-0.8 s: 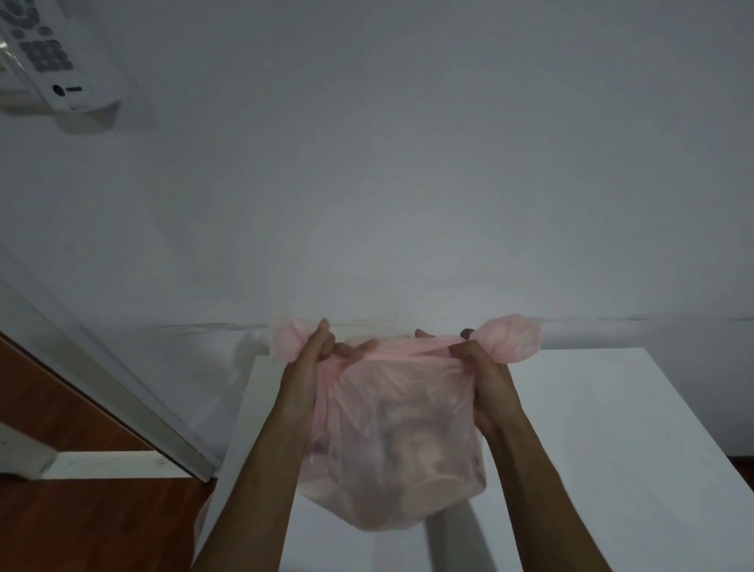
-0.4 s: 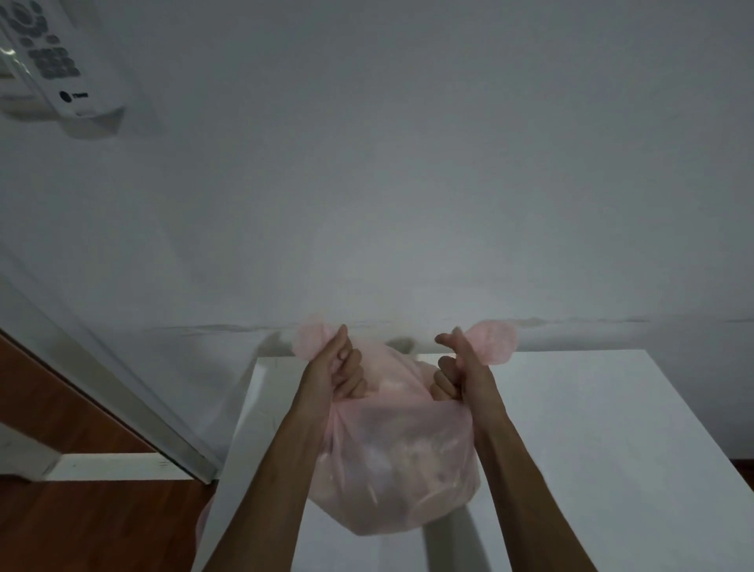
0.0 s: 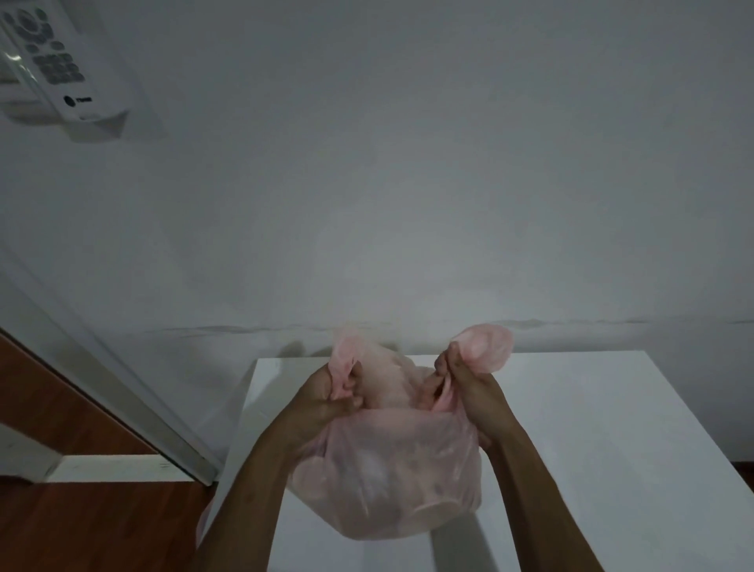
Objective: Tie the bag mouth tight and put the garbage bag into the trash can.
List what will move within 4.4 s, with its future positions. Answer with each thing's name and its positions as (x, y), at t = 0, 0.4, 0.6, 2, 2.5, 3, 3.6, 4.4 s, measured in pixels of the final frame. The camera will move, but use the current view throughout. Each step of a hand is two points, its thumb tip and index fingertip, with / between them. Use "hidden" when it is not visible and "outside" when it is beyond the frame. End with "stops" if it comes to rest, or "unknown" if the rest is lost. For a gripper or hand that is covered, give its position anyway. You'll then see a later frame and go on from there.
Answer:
pink plastic garbage bag: (391, 451) (391, 458) (388, 455) (389, 481) (389, 487) (389, 485) (384, 483) (376, 436)
left hand: (366, 409)/(364, 380) (396, 447)/(394, 405) (383, 433)/(389, 406) (378, 389)/(382, 389) (402, 401)/(402, 388) (400, 423)/(400, 385) (380, 386)/(395, 383) (307, 370)/(316, 392)

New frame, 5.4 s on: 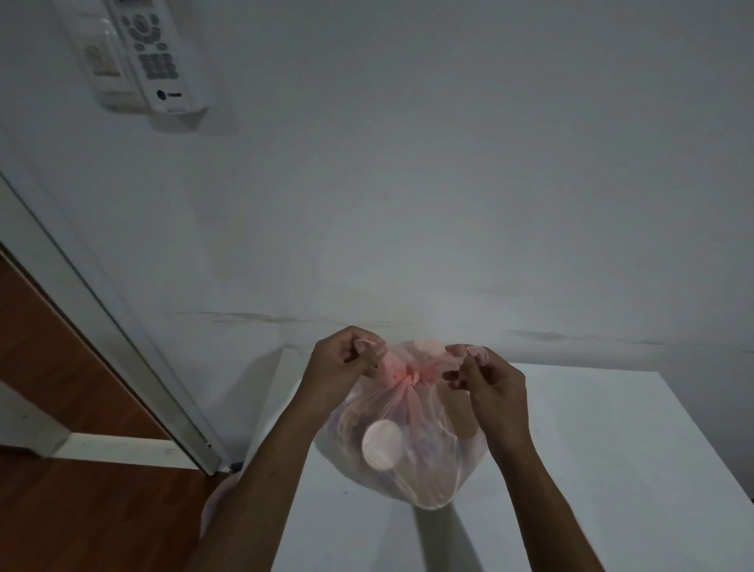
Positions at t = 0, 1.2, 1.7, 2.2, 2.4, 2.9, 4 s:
pink plastic garbage bag: (404, 427) (177, 421) (114, 438) (185, 465) (211, 479) (242, 498) (265, 522)
left hand: (384, 350)/(381, 345) (154, 350)/(155, 345) (108, 391)/(114, 386) (170, 467)/(179, 460) (199, 482)/(205, 478) (224, 519)/(234, 487) (247, 532)/(260, 505)
right hand: (463, 354)/(449, 354) (177, 423)/(210, 361) (100, 452)/(167, 402) (179, 503)/(217, 478) (192, 505)/(240, 490) (226, 522)/(264, 501) (260, 548)/(285, 516)

